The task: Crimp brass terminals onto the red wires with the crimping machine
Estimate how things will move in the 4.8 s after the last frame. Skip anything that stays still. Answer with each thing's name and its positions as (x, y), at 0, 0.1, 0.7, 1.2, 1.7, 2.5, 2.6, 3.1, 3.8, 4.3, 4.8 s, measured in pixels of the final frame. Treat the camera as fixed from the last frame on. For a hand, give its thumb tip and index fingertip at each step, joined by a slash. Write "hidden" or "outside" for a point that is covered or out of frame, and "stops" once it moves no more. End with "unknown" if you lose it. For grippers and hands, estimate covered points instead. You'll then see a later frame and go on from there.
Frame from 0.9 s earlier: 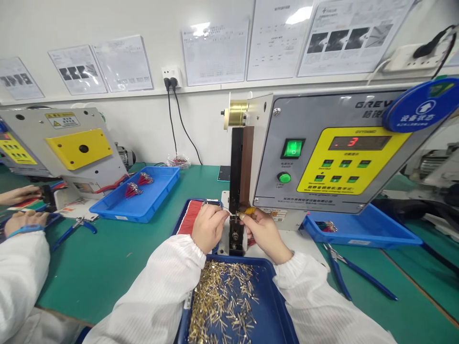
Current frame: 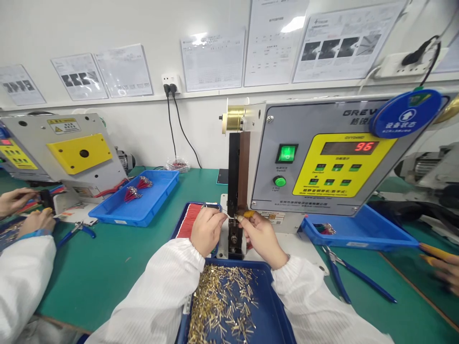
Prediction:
red wire: hidden hidden hidden hidden hidden hidden hidden hidden (227, 217) (249, 232) (242, 247)
brass terminal: (235, 218) (235, 218) (235, 218) (236, 218) (236, 217) (236, 217) (236, 217) (236, 217) (235, 218) (243, 217) (239, 232)
left hand: (222, 217)/(228, 216) (216, 213)/(221, 210) (189, 215)/(191, 216) (190, 213)/(191, 216) (190, 213)/(191, 216) (190, 213)/(191, 216) (190, 213)/(191, 217) (212, 211)/(215, 213) (222, 218)/(226, 218) (217, 216)/(220, 217) (230, 232)/(233, 231)
right hand: (240, 215)/(243, 222) (240, 216)/(243, 222) (238, 217)/(242, 224) (239, 217)/(243, 224) (240, 216)/(242, 223) (240, 217)/(242, 223) (240, 216)/(242, 223) (240, 217)/(244, 225) (240, 218)/(244, 225) (247, 213)/(247, 223) (243, 234)/(243, 235)

